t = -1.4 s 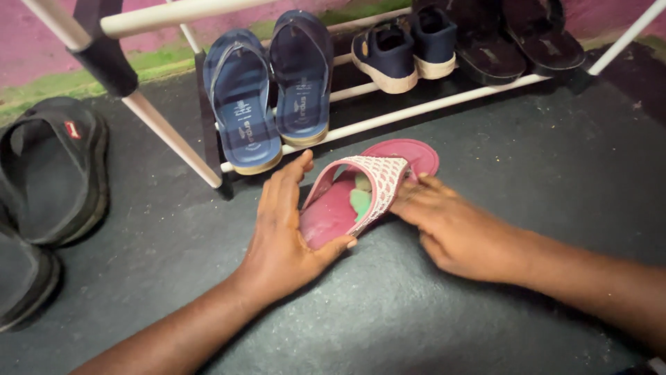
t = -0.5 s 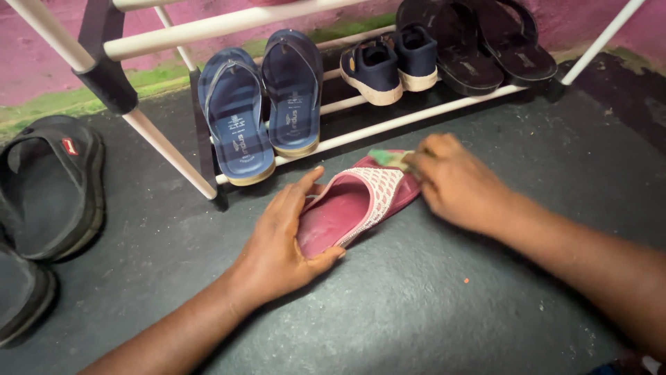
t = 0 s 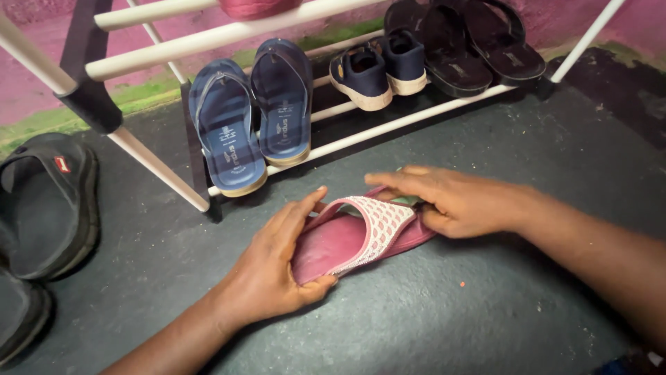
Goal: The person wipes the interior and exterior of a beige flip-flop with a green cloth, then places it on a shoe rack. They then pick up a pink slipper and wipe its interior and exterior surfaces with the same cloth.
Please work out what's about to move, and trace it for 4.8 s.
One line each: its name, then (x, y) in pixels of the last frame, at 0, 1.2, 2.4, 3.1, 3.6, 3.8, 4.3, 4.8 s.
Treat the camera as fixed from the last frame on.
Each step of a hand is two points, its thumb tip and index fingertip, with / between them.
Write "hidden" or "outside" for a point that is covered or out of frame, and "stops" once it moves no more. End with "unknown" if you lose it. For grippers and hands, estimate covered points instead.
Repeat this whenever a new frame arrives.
green cloth: (408, 200) (430, 231) (425, 191) (427, 195) (436, 204) (416, 174) (429, 211) (428, 202)
left hand: (332, 282)/(322, 187) (331, 284)/(320, 198) (332, 276)/(321, 198) stops
right hand: (430, 213)/(369, 179) (427, 226)/(417, 216) (409, 215)/(385, 168) (424, 213)/(397, 183) (423, 223)/(421, 204) (427, 196)/(401, 161) (441, 201)/(418, 191) (431, 202)/(421, 190)

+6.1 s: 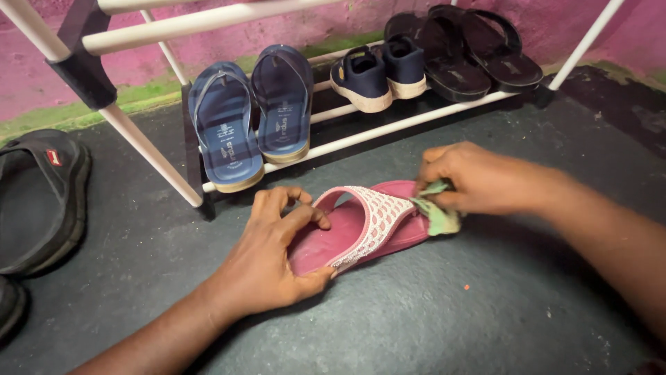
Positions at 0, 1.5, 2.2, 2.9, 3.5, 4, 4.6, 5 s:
pink slipper with white patterned strap: (364, 226) (362, 219) (346, 242) stops
green cloth: (437, 210) (343, 242) (318, 252) (326, 258) (321, 264) (323, 249) (326, 254) (315, 230)
left hand: (328, 275)/(321, 224) (364, 320)/(353, 232) outside/(316, 249) outside/(319, 244) (300, 331)/(323, 242) (307, 329)/(327, 236) outside/(328, 248) outside/(340, 239)
right hand: (435, 202)/(418, 191) (382, 215)/(364, 192) (374, 242)/(358, 213) (378, 233)/(375, 211) (389, 203)/(382, 191) stops

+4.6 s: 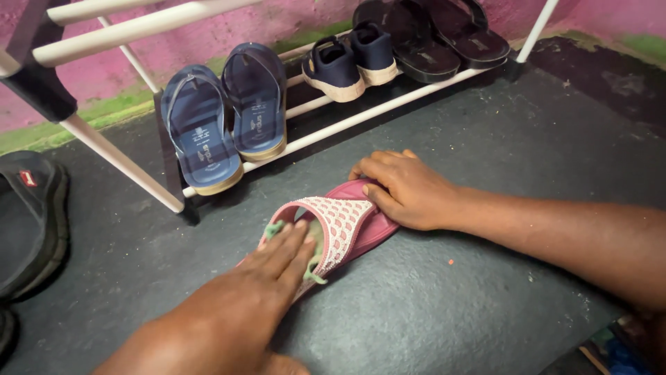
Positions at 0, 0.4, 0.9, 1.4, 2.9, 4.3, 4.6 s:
green cloth: (307, 248) (292, 225) (295, 222) (292, 223) (299, 263) (300, 252) (283, 241)
left hand: (288, 374)/(308, 242) (326, 373)/(319, 231) (331, 374)/(323, 239) outside/(321, 232) (277, 297)/(300, 239) (348, 337)/(296, 222) (340, 360)/(300, 238)

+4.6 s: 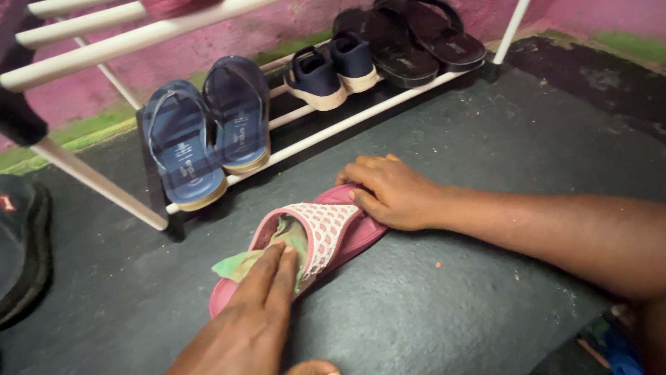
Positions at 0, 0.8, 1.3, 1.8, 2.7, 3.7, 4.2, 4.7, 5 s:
green cloth: (268, 252) (278, 226) (274, 228) (277, 230) (277, 252) (281, 224) (281, 225) (280, 226) (275, 246)
left hand: (330, 369)/(286, 247) (316, 349)/(311, 234) (302, 333)/(307, 241) (302, 361)/(322, 241) (257, 335)/(286, 261) (300, 371)/(298, 247) (307, 373)/(311, 248) outside/(318, 246) (259, 355)/(285, 259)

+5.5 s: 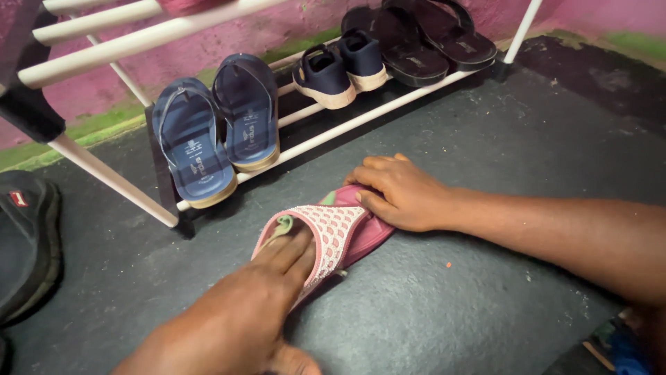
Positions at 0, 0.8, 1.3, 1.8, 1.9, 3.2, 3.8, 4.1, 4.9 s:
green cloth: (283, 227) (272, 251) (278, 248) (278, 231) (279, 250) (284, 222) (301, 319) (360, 309) (349, 209)
left hand: outside/(306, 243) (260, 313)/(301, 253) (278, 320)/(301, 242) outside/(309, 251) (290, 373)/(298, 266) (321, 353)/(303, 234) (276, 335)/(281, 305) (341, 305)/(339, 283) (311, 245)/(300, 214)
right hand: (358, 198)/(350, 185) (359, 199)/(349, 185) (360, 200)/(351, 185) (359, 200)/(350, 186) (359, 199)/(351, 186) (360, 200)/(351, 186) (357, 196)/(344, 160) (377, 306)/(353, 286) (357, 231)/(353, 208)

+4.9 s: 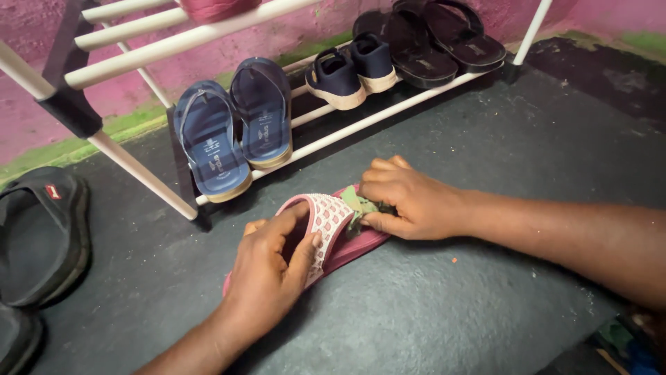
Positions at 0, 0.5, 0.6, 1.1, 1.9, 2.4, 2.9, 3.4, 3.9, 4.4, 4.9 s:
pink slipper with white patterned strap: (318, 235) (304, 224) (295, 202) (310, 216) (310, 222) (337, 218) (348, 223) (391, 207) (389, 209) (387, 207) (386, 213)
green cloth: (359, 205) (364, 234) (378, 212) (364, 231) (366, 211) (367, 165) (378, 159) (346, 244) (338, 265) (339, 267) (368, 324)
left hand: (321, 238)/(312, 209) (320, 254)/(271, 158) (316, 258)/(274, 163) (314, 274)/(299, 180) (268, 216)/(246, 175) (331, 294)/(319, 229) (314, 262)/(283, 206) (358, 290)/(315, 202) (352, 280)/(321, 201) (358, 287)/(324, 209) (360, 284)/(320, 219)
right hand: (366, 227)/(362, 205) (375, 241)/(367, 216) (385, 218)/(377, 187) (378, 242)/(360, 227) (386, 231)/(375, 225) (391, 174)/(371, 160) (389, 159)/(381, 147) (383, 255)/(359, 226) (380, 345)/(335, 276) (376, 344)/(337, 265) (380, 327)/(353, 315)

